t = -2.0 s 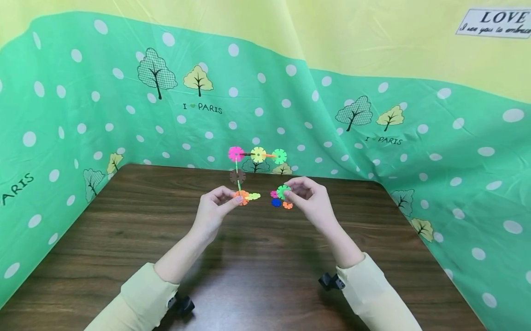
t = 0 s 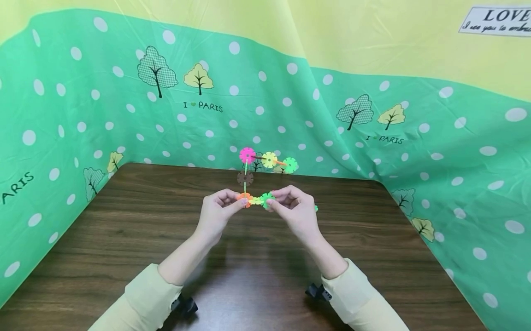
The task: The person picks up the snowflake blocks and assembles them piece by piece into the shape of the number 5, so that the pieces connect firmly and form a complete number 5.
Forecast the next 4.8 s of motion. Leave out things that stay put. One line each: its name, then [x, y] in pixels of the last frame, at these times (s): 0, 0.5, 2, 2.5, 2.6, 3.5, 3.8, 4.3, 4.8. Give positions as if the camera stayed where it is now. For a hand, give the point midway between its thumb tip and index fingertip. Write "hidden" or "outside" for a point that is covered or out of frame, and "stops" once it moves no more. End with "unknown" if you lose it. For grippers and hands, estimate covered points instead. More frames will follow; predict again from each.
multicolored snowflake block assembly: [246, 177] [244, 175] [237, 166] [238, 168] [240, 169] [239, 178] [238, 174] [231, 168] [231, 164]
green snowflake block: [267, 200] [267, 196] [254, 192] [252, 198] [251, 200] [252, 205] [252, 201] [250, 193] [251, 188]
green snowflake block: [316, 209] [316, 209] [316, 209] [316, 209] [316, 209] [313, 207] [315, 206] [313, 200] [300, 191]
right hand: [276, 199] [276, 194] [291, 189] [311, 198] [314, 198] [321, 207] [322, 207] [323, 200] [310, 192]

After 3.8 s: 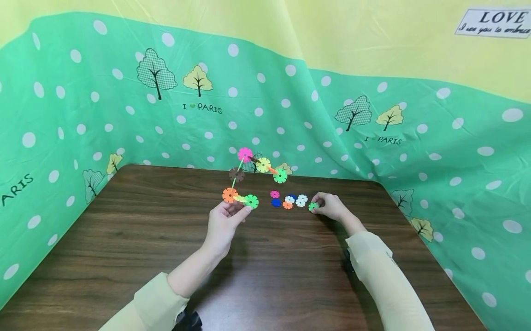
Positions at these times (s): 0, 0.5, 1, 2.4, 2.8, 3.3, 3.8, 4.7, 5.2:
multicolored snowflake block assembly: [237, 175] [230, 169] [230, 165] [235, 163] [235, 164] [235, 165] [234, 166] [240, 175] [238, 199]
green snowflake block: [251, 201] [249, 194] [250, 189] [255, 188] [256, 188] [256, 189] [256, 190] [269, 188] [262, 204]
green snowflake block: [314, 207] [312, 201] [299, 191] [268, 197] [266, 197] [264, 196] [261, 197] [280, 194] [270, 202]
left hand: [257, 206] [255, 198] [255, 194] [259, 191] [260, 192] [261, 192] [262, 193] [257, 206] [270, 201]
right hand: [321, 208] [322, 200] [309, 192] [279, 201] [277, 203] [275, 203] [273, 204] [290, 197] [283, 204]

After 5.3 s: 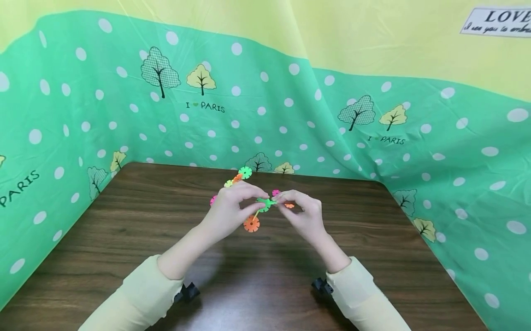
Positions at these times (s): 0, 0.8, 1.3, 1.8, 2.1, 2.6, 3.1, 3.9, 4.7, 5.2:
multicolored snowflake block assembly: [241, 200] [253, 230] [256, 230] [250, 226] [248, 226] [246, 224] [245, 224] [245, 223] [248, 225] [250, 226]
green snowflake block: [265, 205] [263, 215] [263, 215] hidden hidden hidden [247, 206] [246, 204] [250, 205] [251, 206]
green snowflake block: [271, 202] [271, 206] [269, 206] [263, 201] [261, 201] [259, 201] [257, 200] [258, 199] [263, 201] [264, 203]
white snowflake block: [302, 203] [302, 203] [302, 203] [302, 203] [302, 203] [302, 201] [304, 202] [296, 190] [278, 194] [273, 198]
left hand: [275, 203] [273, 209] [272, 209] [265, 206] [263, 206] [261, 206] [259, 206] [261, 205] [265, 207] [266, 208]
right hand: [285, 203] [282, 206] [282, 205] [296, 195] [302, 196] [308, 199] [310, 203] [304, 189] [287, 193] [282, 198]

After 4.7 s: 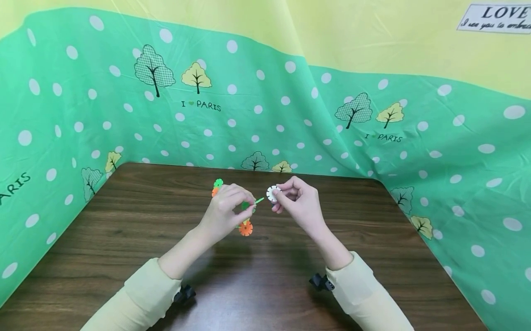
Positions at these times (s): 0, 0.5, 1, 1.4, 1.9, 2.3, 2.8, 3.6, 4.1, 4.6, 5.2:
multicolored snowflake block assembly: [244, 225] [245, 226] [211, 204] [210, 200] [209, 195] [214, 169] [235, 164] [233, 170] stops
green snowflake block: [246, 205] [247, 206] hidden hidden hidden hidden [262, 181] [259, 184] [253, 186] [251, 191] [254, 192]
green snowflake block: [259, 200] [260, 202] [259, 203] [259, 202] [261, 204] [259, 198] [271, 189] [269, 192] [260, 195] [258, 198] [262, 200]
white snowflake block: [273, 193] [269, 198] [267, 200] [268, 201] [267, 203] [268, 199] [279, 194] [279, 196] [267, 201] [265, 206] [272, 209]
left hand: [261, 206] [262, 207] [262, 206] [263, 206] [265, 208] [262, 200] [241, 182] [246, 188] stops
right hand: [283, 193] [278, 198] [278, 199] [278, 201] [278, 202] [272, 198] [283, 193] [281, 194] [272, 201] [266, 205] [273, 205]

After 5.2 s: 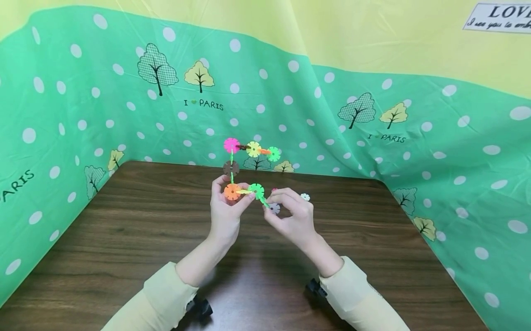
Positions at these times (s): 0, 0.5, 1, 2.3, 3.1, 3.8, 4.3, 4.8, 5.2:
multicolored snowflake block assembly: [231, 168] [208, 160] [226, 165] [227, 169] [227, 175] [246, 220] [244, 230] [240, 231] [239, 233]
green snowflake block: [256, 192] [237, 176] [250, 189] [251, 190] [253, 195] [263, 213] [260, 220] [254, 218] [253, 220]
green snowflake block: [264, 200] [264, 215] [261, 190] [264, 190] [265, 194] [270, 204] [265, 211] [258, 209] [257, 210]
white snowflake block: [275, 209] [278, 223] hidden [276, 189] [277, 193] [278, 197] [270, 201] [263, 198] [262, 200]
left hand: [251, 185] [235, 176] [245, 182] [248, 183] [248, 190] [269, 192] [275, 201] [267, 198] [266, 200]
right hand: [275, 205] [280, 217] [273, 193] [279, 186] [286, 196] [288, 195] [280, 199] [297, 193] [309, 194]

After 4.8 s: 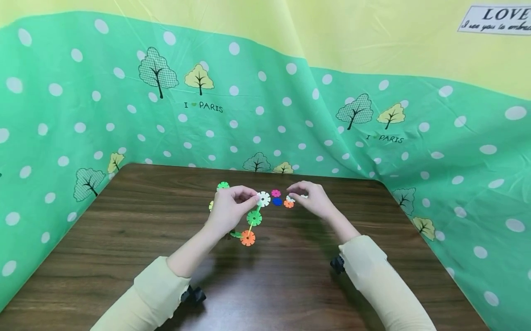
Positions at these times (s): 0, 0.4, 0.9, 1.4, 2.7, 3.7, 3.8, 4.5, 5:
multicolored snowflake block assembly: [241, 231] [239, 233] [237, 231] [237, 231] [239, 232] [247, 241] [249, 243] [249, 249] [243, 246]
green snowflake block: [254, 218] [253, 220] [250, 218] [250, 216] [254, 212] [262, 220] [264, 221] [260, 223] [254, 221]
white snowflake block: [263, 199] [262, 200] [259, 199] [258, 197] [259, 192] [262, 199] [262, 199] [256, 205] [252, 204]
white snowflake block: hidden [304, 199] [308, 200] [305, 193] [272, 195] [274, 200] [274, 199] [266, 199] [261, 198]
right hand: [297, 194] [308, 194] [317, 201] [316, 192] [281, 200] [282, 202] [282, 201] [283, 200] [295, 198]

